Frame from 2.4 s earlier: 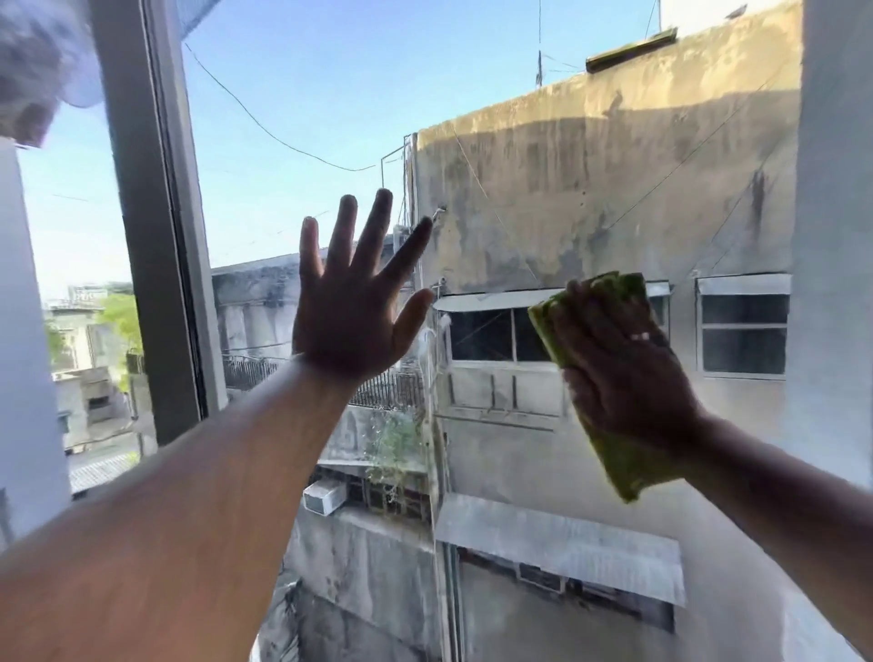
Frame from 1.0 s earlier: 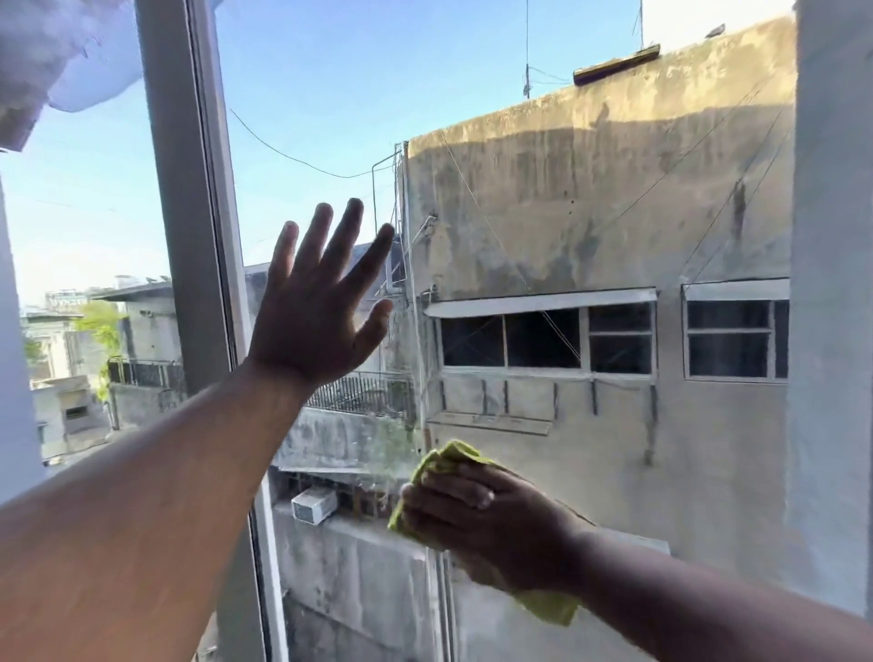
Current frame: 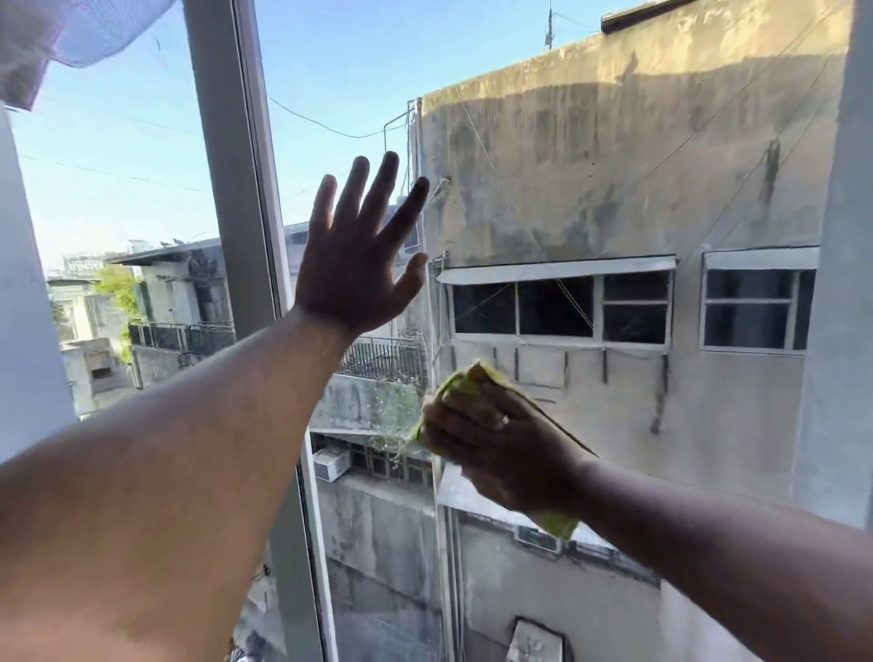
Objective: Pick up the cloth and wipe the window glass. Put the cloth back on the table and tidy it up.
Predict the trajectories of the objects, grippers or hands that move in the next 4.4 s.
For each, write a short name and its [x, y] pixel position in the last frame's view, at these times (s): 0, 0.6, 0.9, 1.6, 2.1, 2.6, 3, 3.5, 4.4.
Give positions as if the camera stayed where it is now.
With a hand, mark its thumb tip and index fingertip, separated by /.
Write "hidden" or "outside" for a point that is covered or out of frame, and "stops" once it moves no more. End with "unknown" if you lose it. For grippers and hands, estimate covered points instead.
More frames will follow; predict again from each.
lime green cloth: [506, 449] [491, 468] [481, 389] [499, 375] [655, 224] [806, 207] [472, 445] [493, 457] outside
left hand: [419, 249]/[413, 181] [419, 249]/[411, 181] [420, 251]/[414, 184] [418, 248]/[414, 179] [418, 248]/[411, 181] [411, 253]/[413, 183] [405, 255]/[413, 188] [446, 465]/[412, 417] outside
right hand: [470, 453]/[426, 412] [458, 475]/[407, 461] [445, 372]/[412, 328] [466, 361]/[438, 303] [619, 194]/[625, 125] [775, 180]/[813, 90] [455, 487]/[391, 468] [494, 444]/[513, 414] outside

